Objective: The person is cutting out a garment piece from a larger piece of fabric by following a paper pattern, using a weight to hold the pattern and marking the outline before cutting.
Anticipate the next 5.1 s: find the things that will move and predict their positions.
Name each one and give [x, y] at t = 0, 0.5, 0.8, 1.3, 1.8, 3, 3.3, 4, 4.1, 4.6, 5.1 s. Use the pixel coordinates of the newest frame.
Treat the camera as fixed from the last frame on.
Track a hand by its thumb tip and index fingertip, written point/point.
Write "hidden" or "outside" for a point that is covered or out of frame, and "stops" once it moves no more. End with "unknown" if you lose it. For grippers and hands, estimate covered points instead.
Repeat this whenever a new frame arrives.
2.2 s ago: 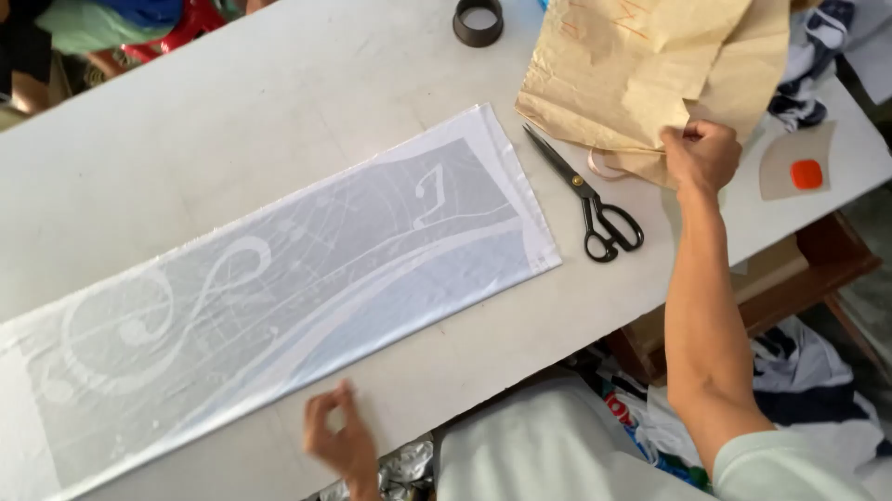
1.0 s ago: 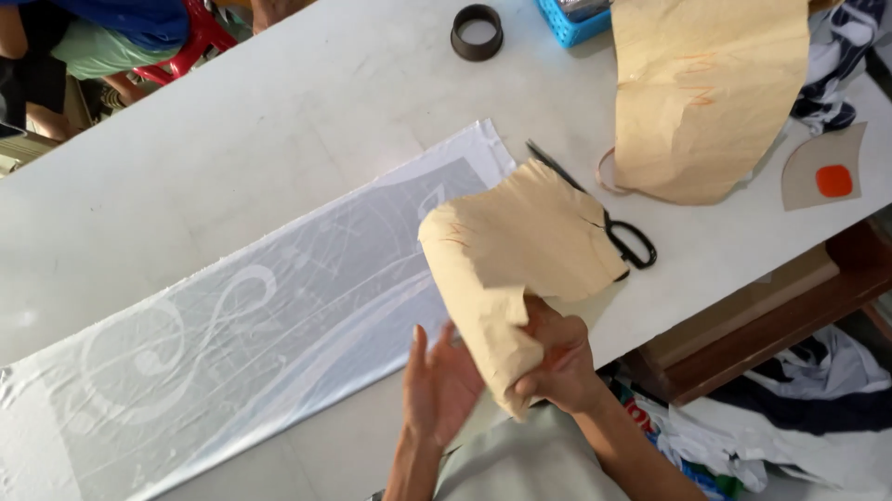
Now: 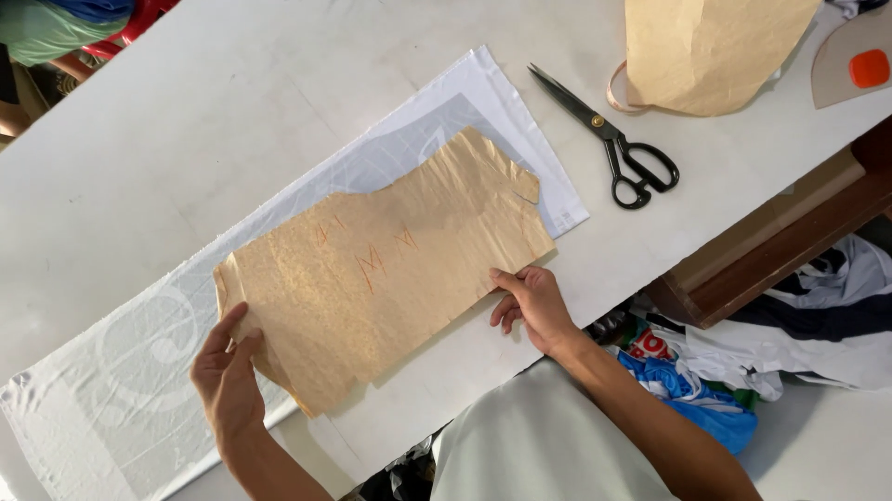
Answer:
crinkled brown paper bodice pattern: [387, 264] [384, 262] [387, 256] [389, 256] [388, 253] stops
left hand: [257, 333]/[245, 306] [281, 332]/[252, 303] [299, 337]/[257, 306] [303, 331]/[263, 300] [299, 325]/[254, 294] [293, 323]/[253, 300] [295, 317]/[254, 292] [293, 318]/[250, 293] [291, 317]/[249, 292] [291, 319]/[251, 296] [296, 325]/[253, 303]
right hand: [487, 271]/[497, 292] [512, 270]/[509, 284] [514, 265]/[511, 272] [515, 277]/[512, 265] [522, 276]/[524, 255] stops

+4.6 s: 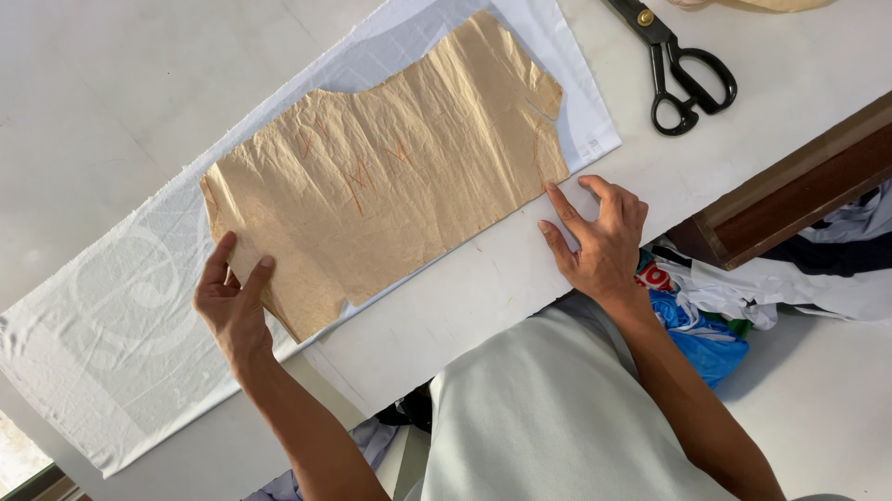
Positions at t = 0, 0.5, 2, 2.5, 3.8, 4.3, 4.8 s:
left hand: [279, 261]/[230, 235] [285, 268]/[235, 244] [279, 269]/[232, 246] [281, 270]/[238, 247] [269, 274]/[231, 258] [231, 329]/[210, 327] [330, 407]/[321, 408]
right hand: [544, 218]/[547, 190] [542, 219]/[545, 189] [542, 219]/[551, 186] [543, 221]/[552, 185] [539, 221]/[551, 183] [709, 58]/[706, 43] outside

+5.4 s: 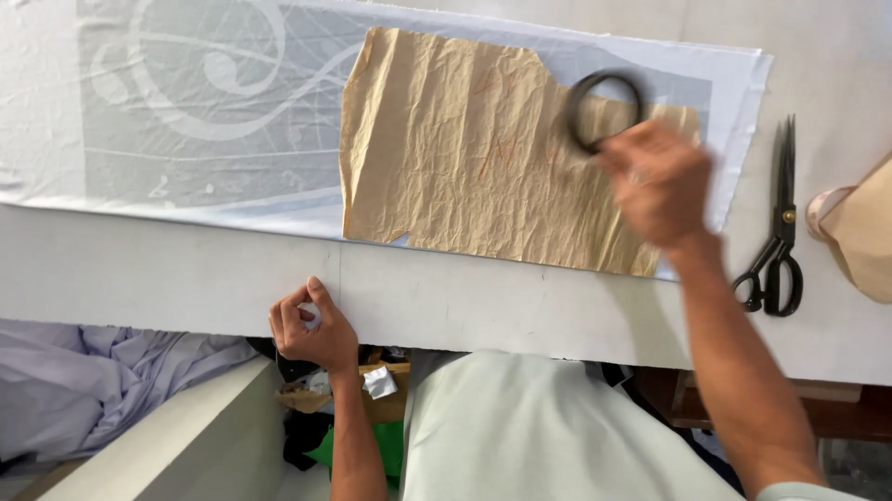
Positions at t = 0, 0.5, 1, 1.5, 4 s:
dark ring weight: [606, 113] [526, 167] [514, 165] [511, 173] [511, 173]
left hand: [308, 281]/[310, 290] [310, 280]/[313, 289] [311, 279]/[312, 288] [312, 279]/[312, 288] [623, 266]/[632, 261]
right hand: [602, 153]/[608, 159] [536, 193]/[532, 202] [530, 192]/[520, 197] [560, 221]/[555, 209] unknown

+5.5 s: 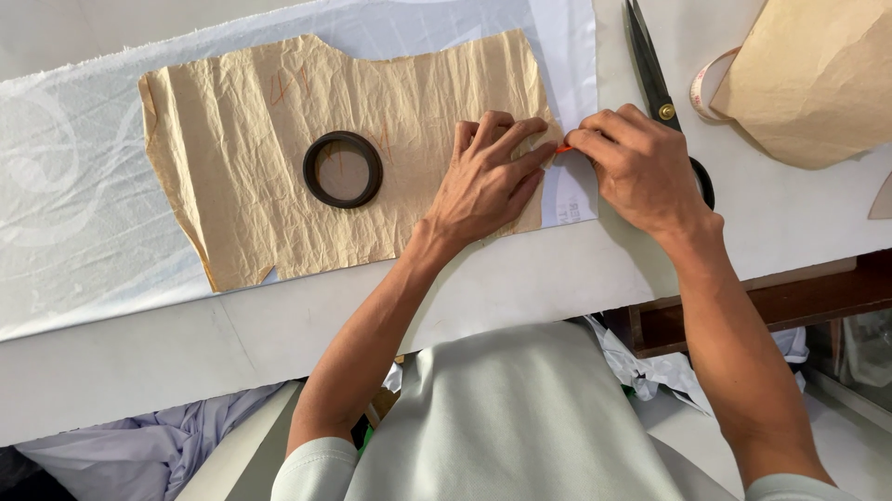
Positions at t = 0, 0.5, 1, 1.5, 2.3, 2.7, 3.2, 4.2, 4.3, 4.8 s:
crinkled brown paper bodice pattern: [348, 156] [348, 156] [348, 156] [348, 156] [348, 156] [348, 156] [348, 156] [346, 155] [343, 159] [281, 162]
orange tailor's chalk: [566, 147] [592, 188] [621, 233] [472, 266] [468, 263] [467, 258] [466, 252] [550, 277] [572, 294] [720, 292]
left hand: [536, 173]/[549, 152] [535, 174]/[548, 155] [508, 175]/[522, 155] [423, 259]/[426, 241] [440, 250]/[437, 242] [438, 245]/[437, 242] [437, 245]/[438, 240] [445, 242]/[436, 241] [443, 241]/[433, 243] [292, 228]/[295, 236]
right hand: [580, 139]/[575, 147] [608, 137]/[592, 148] [611, 238]/[617, 235] [462, 271]/[482, 286] [462, 261]/[473, 281] [461, 256]/[473, 275] [457, 250]/[471, 266] [549, 276]/[557, 309] [566, 287]/[571, 319] [717, 272]/[722, 267]

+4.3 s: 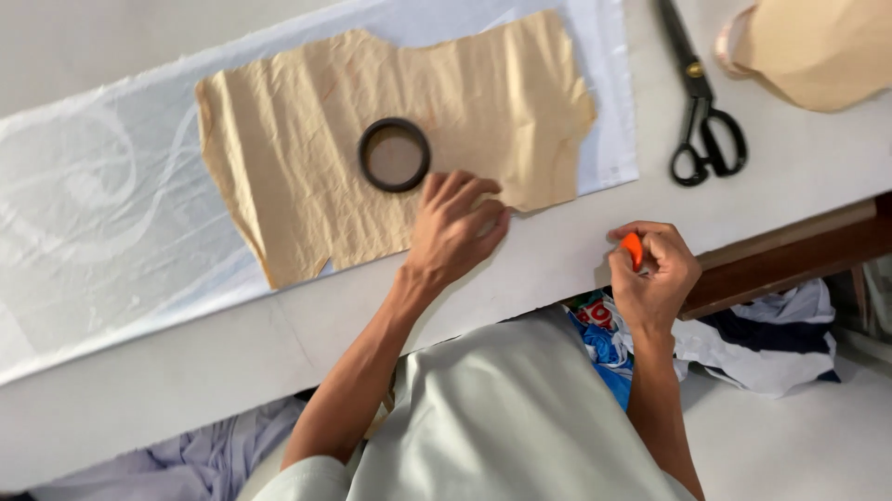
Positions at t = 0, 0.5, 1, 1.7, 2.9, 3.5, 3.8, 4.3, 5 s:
crinkled brown paper bodice pattern: [399, 145] [338, 153] [336, 130] stops
orange tailor's chalk: [633, 250] [774, 235] [775, 268] [777, 311] [498, 308] [503, 318] stops
curved cardboard template: outside outside outside [808, 238] [572, 174] [559, 174] stops
left hand: [507, 209]/[496, 213] [361, 212]/[362, 219] [588, 252]/[590, 258] [635, 272]/[633, 261] [528, 304]/[523, 308] [526, 312]/[520, 311] stops
right hand: [625, 245]/[636, 273] [767, 217]/[773, 210] [873, 225]/[871, 233] [789, 264]/[803, 272] [563, 211]/[588, 183] [527, 206]/[561, 175] [528, 203]/[554, 175] stops

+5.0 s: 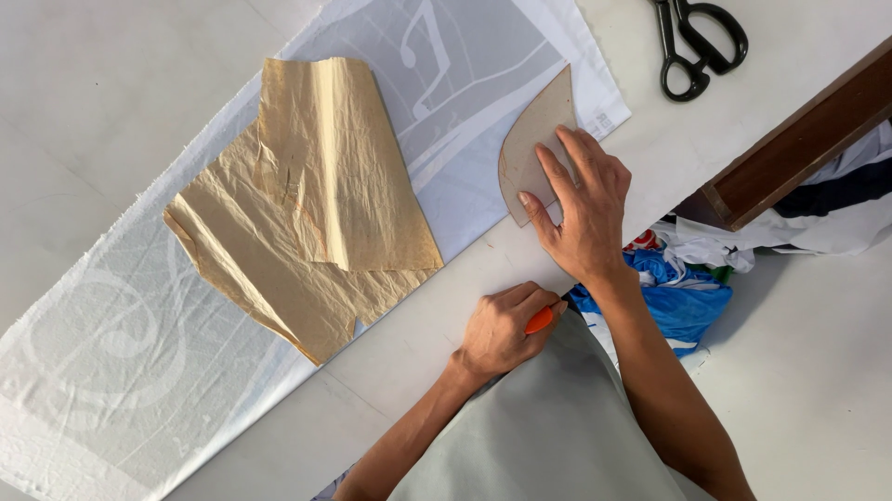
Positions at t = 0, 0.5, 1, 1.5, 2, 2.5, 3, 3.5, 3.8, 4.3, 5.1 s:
orange tailor's chalk: [541, 320] [539, 322] [539, 321] [538, 322] [539, 321] [537, 323] [483, 252] [541, 50] [572, 38] [573, 40] [565, 51]
left hand: [559, 306]/[555, 307] [560, 307]/[554, 307] [559, 307]/[554, 307] [556, 307]/[552, 308] [555, 307]/[550, 308] [555, 309]/[556, 306] [487, 259]/[489, 238] [532, 47]/[538, 40] [571, 30]/[560, 36] [573, 32]/[559, 42] [562, 41]/[545, 58]
right hand: [520, 193]/[537, 150] [520, 193]/[536, 137] [520, 186]/[537, 132] [517, 182]/[535, 125] [514, 182]/[534, 125] [515, 183]/[535, 125] [521, 187]/[541, 129] stops

